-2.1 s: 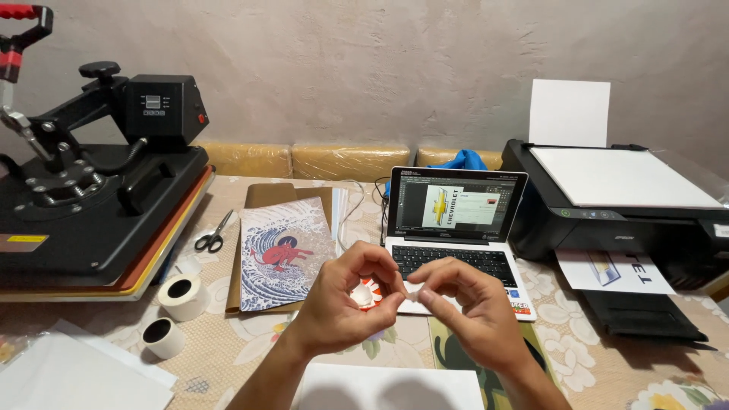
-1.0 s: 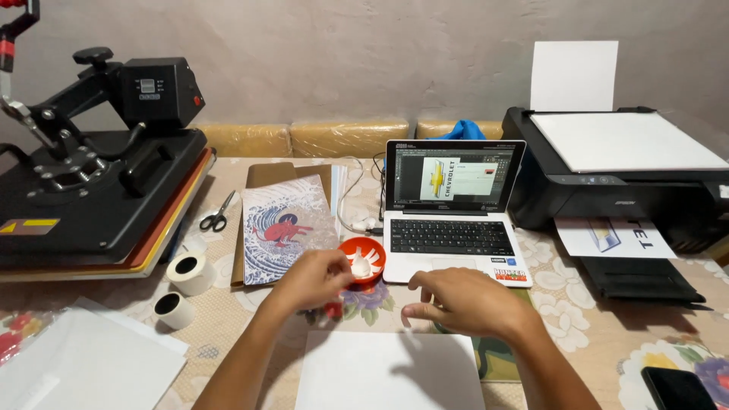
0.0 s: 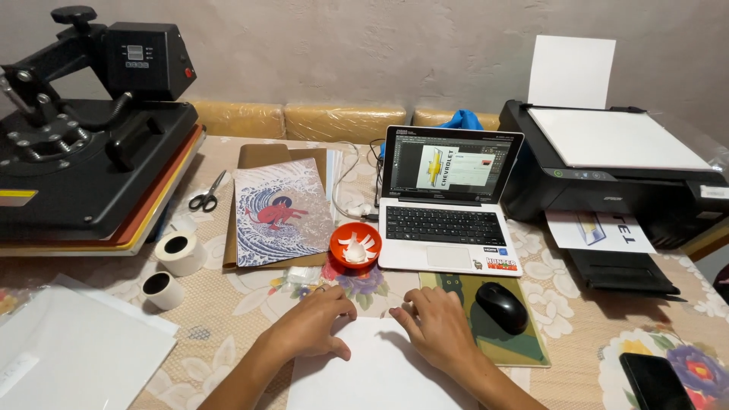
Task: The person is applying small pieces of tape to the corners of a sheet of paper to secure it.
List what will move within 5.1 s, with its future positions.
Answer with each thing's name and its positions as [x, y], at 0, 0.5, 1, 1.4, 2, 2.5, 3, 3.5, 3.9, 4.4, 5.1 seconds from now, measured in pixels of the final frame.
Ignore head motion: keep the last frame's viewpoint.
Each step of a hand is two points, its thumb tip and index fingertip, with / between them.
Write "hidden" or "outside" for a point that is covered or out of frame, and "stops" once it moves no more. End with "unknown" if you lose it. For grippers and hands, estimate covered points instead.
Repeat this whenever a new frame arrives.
white sheet of paper: [385, 371] [385, 371] [383, 374] [398, 356] [412, 358] [406, 356] stops
small piece of white tape: [392, 311] [380, 328] [389, 310] [419, 282] [401, 269] [376, 284] [373, 284] [375, 283] [385, 286] [383, 283] [380, 297]
left hand: [349, 360]/[351, 323] [349, 360]/[354, 320] [349, 350]/[348, 316] [350, 302]/[351, 281] [371, 318]/[369, 317] [368, 313]/[370, 306] [369, 311]/[366, 307] [370, 312]/[367, 306] [370, 317]/[363, 319] [369, 314]/[367, 308] [371, 313]/[367, 312]
right hand: [392, 310]/[406, 308] [382, 329]/[411, 318] [395, 308]/[413, 302] [427, 282]/[444, 277] [403, 268]/[403, 265] [380, 282]/[382, 291] [380, 282]/[376, 289] [384, 288]/[377, 288] [386, 272]/[382, 270] [382, 283]/[378, 277] [386, 303]/[385, 297]

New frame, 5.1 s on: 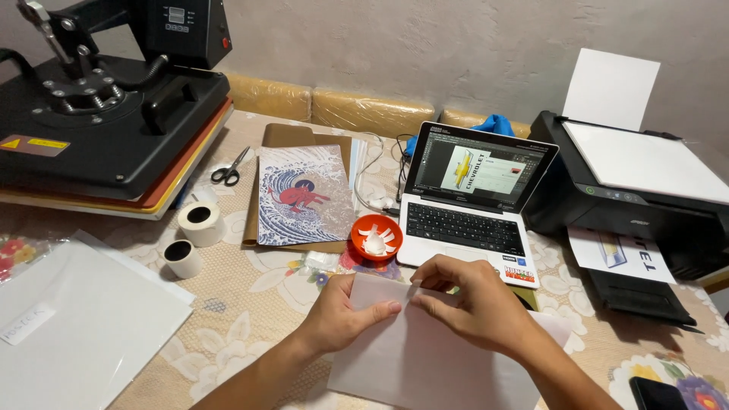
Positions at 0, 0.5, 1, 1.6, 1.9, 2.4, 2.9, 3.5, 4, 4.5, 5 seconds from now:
white sheet of paper: [433, 351] [432, 352] [431, 352] [431, 353] [431, 354] [419, 349] [425, 275] [437, 295] [452, 281] [437, 274] [437, 281]
left hand: [397, 306]/[391, 305] [398, 311]/[407, 286] [395, 305]/[400, 275] [395, 303]/[395, 272] [395, 302]/[394, 274] [368, 272]/[372, 282] [276, 285]/[353, 281] [375, 299]/[385, 266] [389, 314]/[397, 266] [333, 256]/[330, 236] [324, 231]/[335, 222]
right hand: [416, 298]/[416, 292] [418, 302]/[411, 292] [427, 318]/[408, 289] [409, 319]/[410, 278] [400, 296]/[404, 293] [418, 284]/[418, 290] [517, 228]/[510, 223] [524, 229]/[521, 228] [561, 226]/[558, 230] [555, 291]/[564, 287] [542, 311]/[550, 308]

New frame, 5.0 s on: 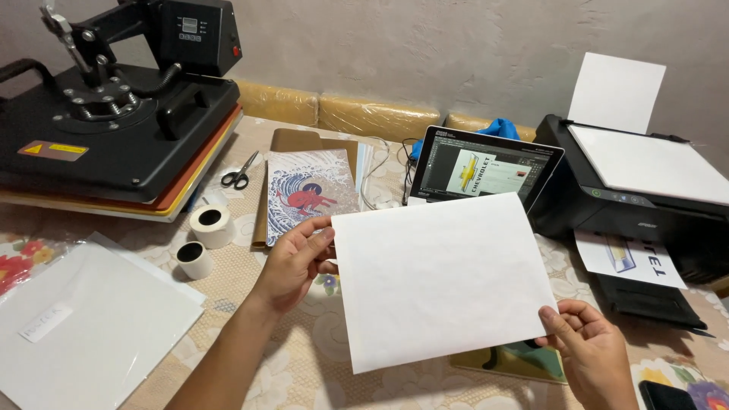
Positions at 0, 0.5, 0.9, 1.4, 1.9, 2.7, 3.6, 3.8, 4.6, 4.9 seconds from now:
white sheet of paper: [442, 280] [436, 287] [409, 318] [395, 322] [388, 351] [390, 339] stops
small piece of white tape: hidden hidden hidden hidden hidden [389, 240] [387, 223] [384, 248] [414, 253] [428, 265]
left hand: [331, 231]/[341, 223] [351, 267]/[354, 225] [348, 254]/[360, 235] [362, 238]/[380, 225] [397, 285]/[406, 272] [355, 266]/[358, 255] [356, 261]/[358, 255] [381, 271]/[382, 257] [405, 266]/[408, 253] [420, 246]/[423, 248]
right hand: [547, 312]/[555, 309] [541, 350]/[547, 354] [491, 405]/[515, 405] outside unknown

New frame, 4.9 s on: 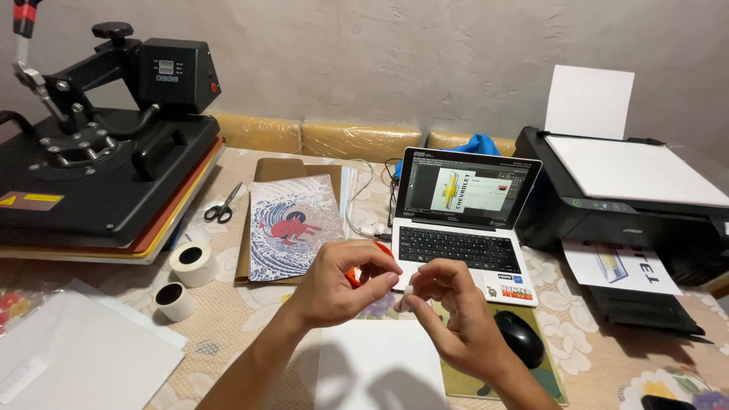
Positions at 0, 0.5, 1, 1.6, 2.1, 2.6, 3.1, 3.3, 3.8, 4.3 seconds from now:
small piece of white tape: [407, 295] [407, 296] [407, 302] [407, 310] [424, 290] [407, 298] [443, 323] [431, 358] [435, 346] [425, 328]
left hand: [395, 278]/[398, 279] [399, 294]/[397, 300] [400, 301]/[401, 305] [404, 305]/[405, 310] [402, 306]/[403, 308] [399, 302]/[402, 305] [368, 226]/[371, 227] [367, 218]/[368, 220] [356, 276]/[361, 277] [377, 367]/[377, 315]
right hand: [412, 301]/[420, 277] [419, 305]/[421, 286] [425, 306]/[417, 303] [412, 318]/[411, 312] [411, 310]/[422, 301] [414, 305]/[414, 299] [454, 312]/[447, 307] [438, 356]/[431, 353] [444, 344]/[433, 334] [433, 324]/[429, 316]

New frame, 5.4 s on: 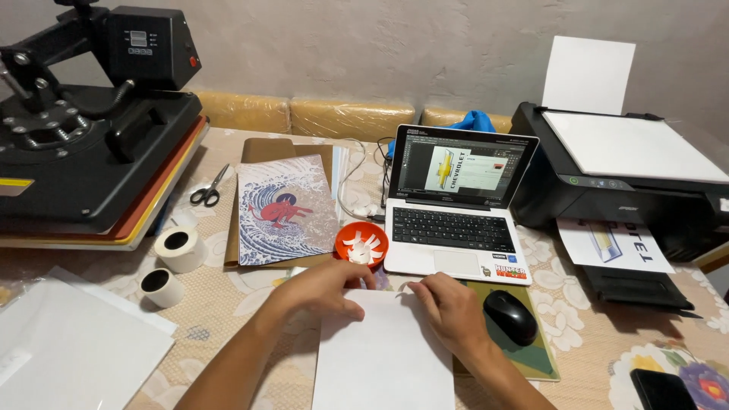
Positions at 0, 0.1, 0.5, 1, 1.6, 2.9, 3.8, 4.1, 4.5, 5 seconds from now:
white sheet of paper: [384, 358] [390, 351] [399, 337] [410, 337] [400, 330] [410, 333] [425, 335] [411, 333] [415, 338] [405, 348]
small piece of white tape: [403, 288] [415, 276] [442, 250] [422, 235] [416, 236] [427, 247] [419, 259] hidden hidden hidden
left hand: [361, 319]/[370, 294] [355, 308]/[364, 285] [361, 283]/[373, 268] [389, 278]/[398, 272] [397, 277]/[410, 264] [402, 283]/[415, 273] [403, 279]/[419, 268] [399, 279]/[415, 268] [397, 279]/[412, 276] [406, 293]/[413, 288]
right hand: [412, 286]/[422, 296] [424, 278]/[430, 289] [457, 250]/[457, 259] [432, 234]/[429, 224] [426, 229]/[416, 224] [432, 282]/[422, 242] [429, 256]/[416, 249] [438, 272]/[413, 252] [452, 310]/[410, 291] [425, 280]/[409, 234]

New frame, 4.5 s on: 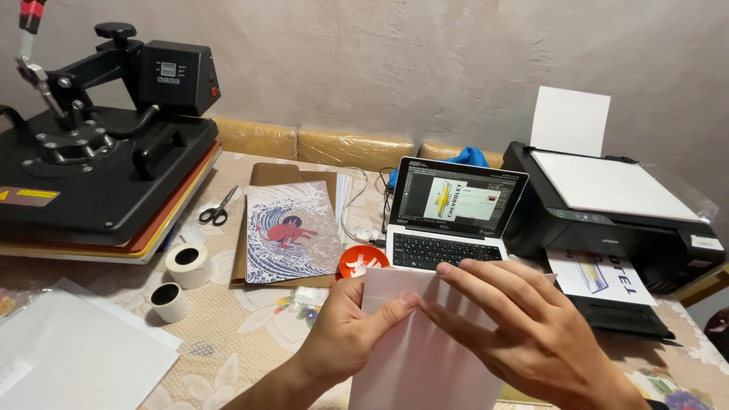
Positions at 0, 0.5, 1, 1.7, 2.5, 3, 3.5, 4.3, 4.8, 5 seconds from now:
white sheet of paper: [433, 347] [425, 354] [418, 348] [374, 356] [353, 373] [361, 370] stops
small piece of white tape: hidden hidden hidden hidden hidden [355, 269] [359, 265] [384, 270] [429, 280] [425, 295]
left hand: [413, 296]/[425, 294] [423, 306]/[428, 303] [412, 296]/[415, 293] [339, 292]/[345, 287] [308, 310]/[308, 307] [308, 311]/[307, 302] [312, 314]/[309, 307] [362, 306]/[354, 288] [431, 310]/[422, 301] [428, 312]/[424, 298]
right hand: [465, 322]/[427, 304] [441, 294]/[429, 252] [454, 290]/[447, 238] [441, 318]/[439, 281] [405, 319]/[408, 290] [362, 279]/[354, 266] [374, 267]/[367, 265] [396, 274]/[394, 272] [431, 304]/[432, 285] [432, 302]/[429, 289]

